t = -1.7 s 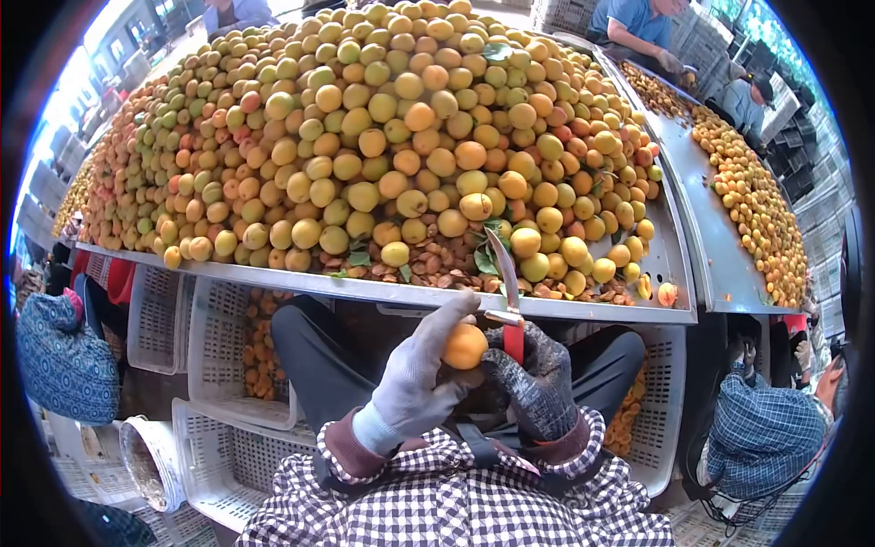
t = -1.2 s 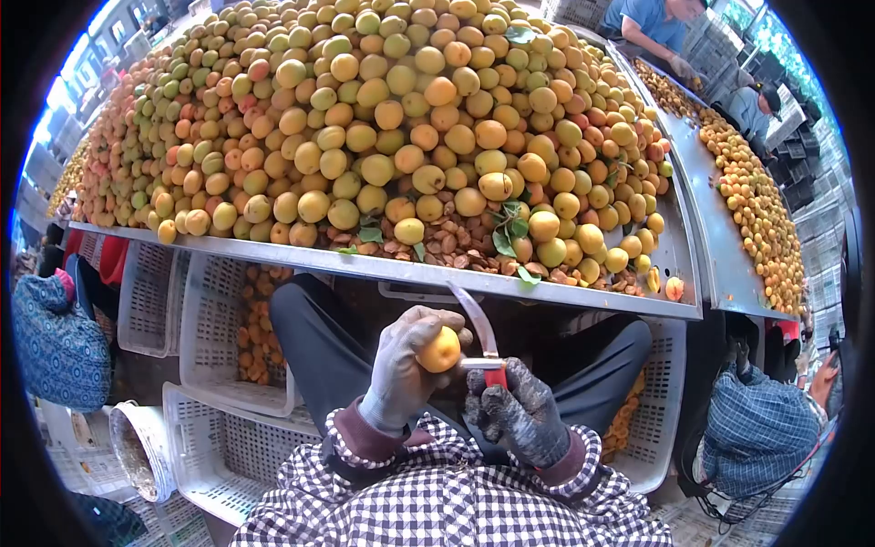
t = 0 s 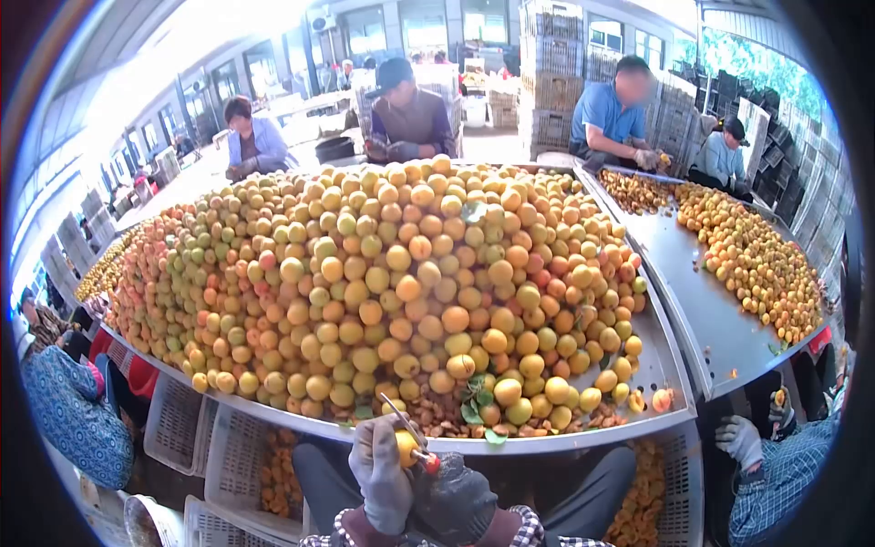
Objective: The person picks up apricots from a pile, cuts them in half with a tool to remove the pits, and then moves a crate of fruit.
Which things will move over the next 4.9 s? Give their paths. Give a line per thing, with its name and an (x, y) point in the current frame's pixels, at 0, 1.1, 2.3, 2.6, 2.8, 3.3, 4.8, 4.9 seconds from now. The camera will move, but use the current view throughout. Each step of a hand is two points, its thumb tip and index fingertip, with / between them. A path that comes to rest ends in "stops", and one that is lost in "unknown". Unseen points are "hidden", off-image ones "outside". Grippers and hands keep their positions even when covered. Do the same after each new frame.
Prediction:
red-handled curved pitting knife: (421, 451) (459, 474) (454, 456) (451, 469) (448, 461) (461, 462) (451, 455) (436, 456)
yellow-orange apricot: (405, 447) (389, 429) (424, 438) (410, 452) (411, 439) (426, 455) (419, 448) (409, 446)
left hand: (381, 427)/(400, 425) (343, 408)/(396, 397) (377, 436)/(418, 416) (393, 442)/(410, 432) (373, 432)/(417, 422) (406, 440)/(432, 439) (407, 439)/(426, 430) (422, 442)/(423, 426)
right hand: (410, 491)/(425, 467) (450, 497)/(450, 489) (439, 483)/(448, 468) (445, 494)/(454, 481) (442, 486)/(452, 473) (460, 485)/(474, 470) (454, 479)/(466, 463) (447, 479)/(458, 463)

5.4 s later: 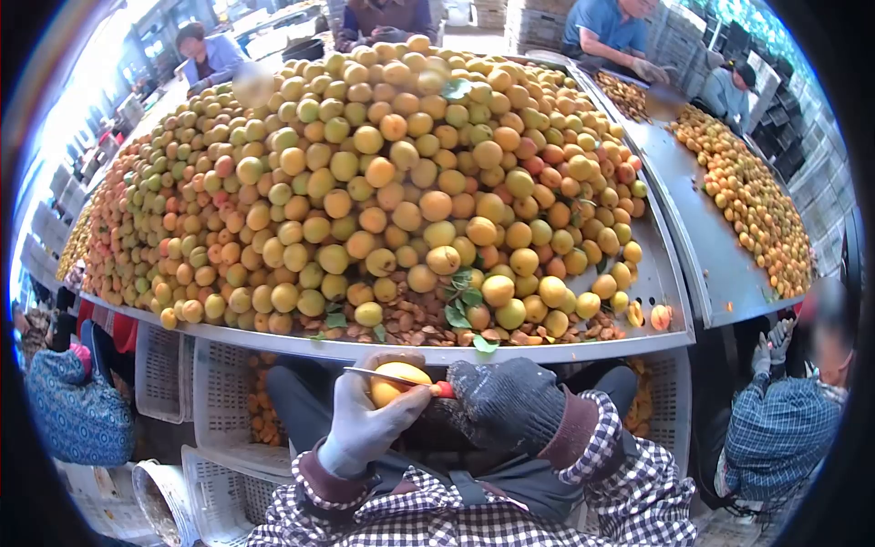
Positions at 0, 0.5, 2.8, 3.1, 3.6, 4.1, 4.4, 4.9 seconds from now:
red-handled curved pitting knife: (429, 387) (487, 365) (489, 400) (448, 426) (560, 399) (555, 436) (516, 407) (601, 347)
yellow-orange apricot: (399, 386) (434, 380) (388, 370) (405, 348) (353, 369) (304, 387) hidden hidden
left hand: (426, 389)/(419, 359) (427, 380)/(445, 341) (357, 336)/(405, 346) (376, 313)/(411, 326) (476, 325)/(455, 299) (294, 370)/(308, 368) (238, 394)/(197, 384) (470, 299)/(442, 241)
right hand: (452, 407)/(462, 386) (459, 407)/(473, 363) (435, 391)/(434, 373) (415, 411)/(416, 401) (510, 375)/(534, 354) (500, 446)/(519, 422) (483, 426)/(481, 410) (573, 357)/(580, 349)

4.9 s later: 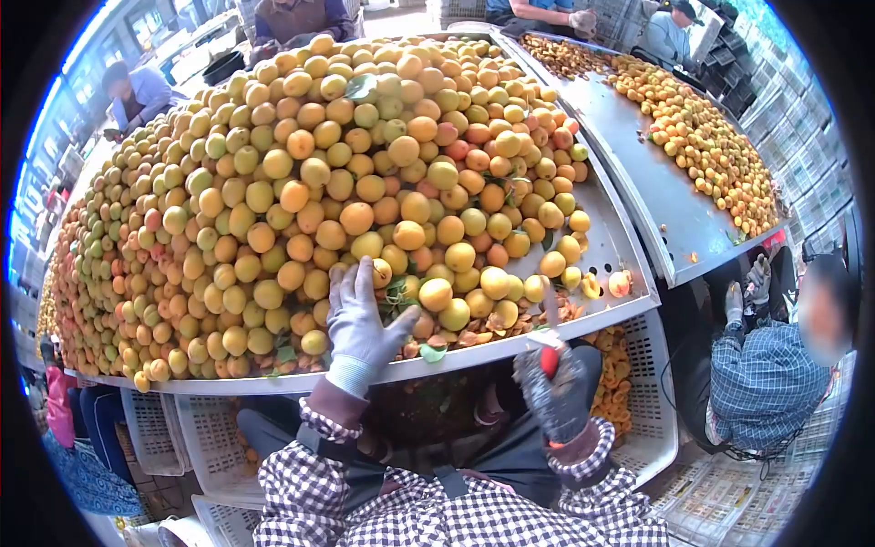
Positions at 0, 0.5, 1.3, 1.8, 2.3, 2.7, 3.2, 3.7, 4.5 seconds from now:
red-handled curved pitting knife: (550, 342) (502, 214) (467, 220) (459, 307) (394, 451) (364, 453) (336, 432) (376, 450) (377, 430)
orange blushed apricot: hidden hidden hidden (417, 372) (331, 447) (323, 459) (317, 440) (314, 430) (321, 424)
left hand: (407, 312)/(365, 259) (412, 313)/(384, 269) (403, 308)/(395, 278) (380, 374)/(420, 340) (283, 429)/(349, 407) (273, 433)/(342, 429) (260, 411)/(335, 415) (238, 403)/(307, 372) (286, 428)/(316, 397)
right hand: (521, 358)/(528, 347) (500, 236)/(508, 229) (480, 259)/(480, 229) (422, 399)/(435, 320) (399, 482)/(388, 462) (363, 480)/(361, 460) (335, 465)/(336, 449) (369, 479)/(376, 455) (373, 456)/(376, 436)

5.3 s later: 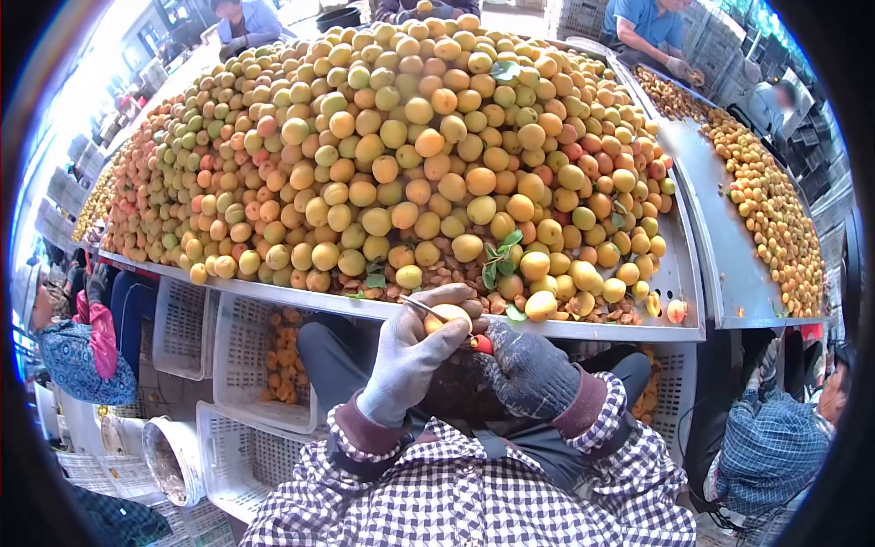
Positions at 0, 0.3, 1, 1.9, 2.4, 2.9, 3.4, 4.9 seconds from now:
red-handled curved pitting knife: (470, 338) (468, 340) (473, 338) (529, 296) (622, 349) (579, 323) (502, 325) (490, 253)
orange blushed apricot: (447, 324) (443, 325) (444, 334) (490, 346) (458, 296) (480, 302) (441, 235) hidden
white plastic crate of apricot halves: (268, 361) (268, 361) (268, 361) (268, 361) (268, 361) (268, 361) (268, 361) (275, 334)
left hand: (460, 322)/(460, 294) (456, 337)/(462, 284) (462, 340)/(464, 308) (503, 374)/(501, 294) (445, 277)/(465, 272) (476, 288)/(488, 290) (431, 222)/(440, 225) (334, 375)/(326, 382)
right hand: (484, 363)/(476, 329) (482, 370)/(481, 351) (492, 357)/(487, 342) (495, 337)/(501, 317) (564, 342)/(572, 324) (529, 321)/(519, 315) (469, 298)/(482, 275) (416, 307)/(414, 287)

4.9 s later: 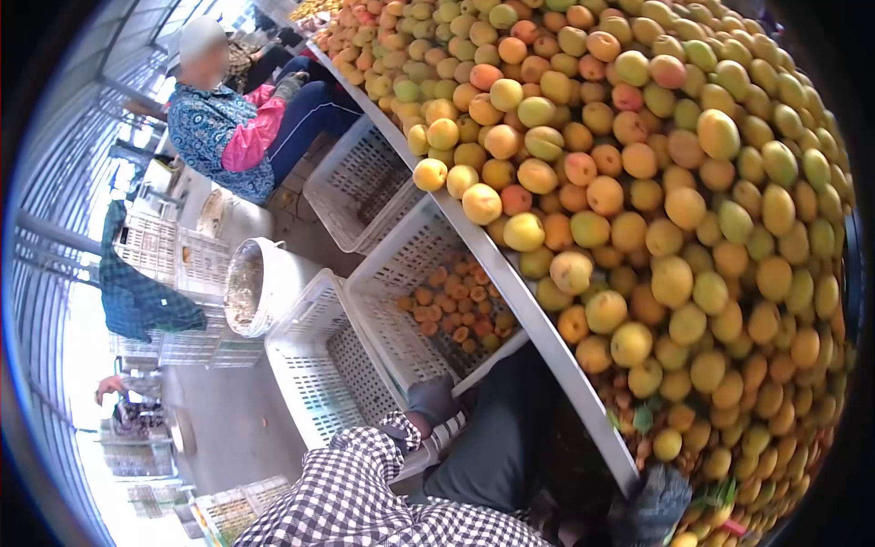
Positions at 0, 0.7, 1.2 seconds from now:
red-handled curved pitting knife: (731, 525) (706, 500) hidden
left hand: (462, 394)/(447, 390) (455, 402)/(448, 389) (450, 390)/(436, 364)

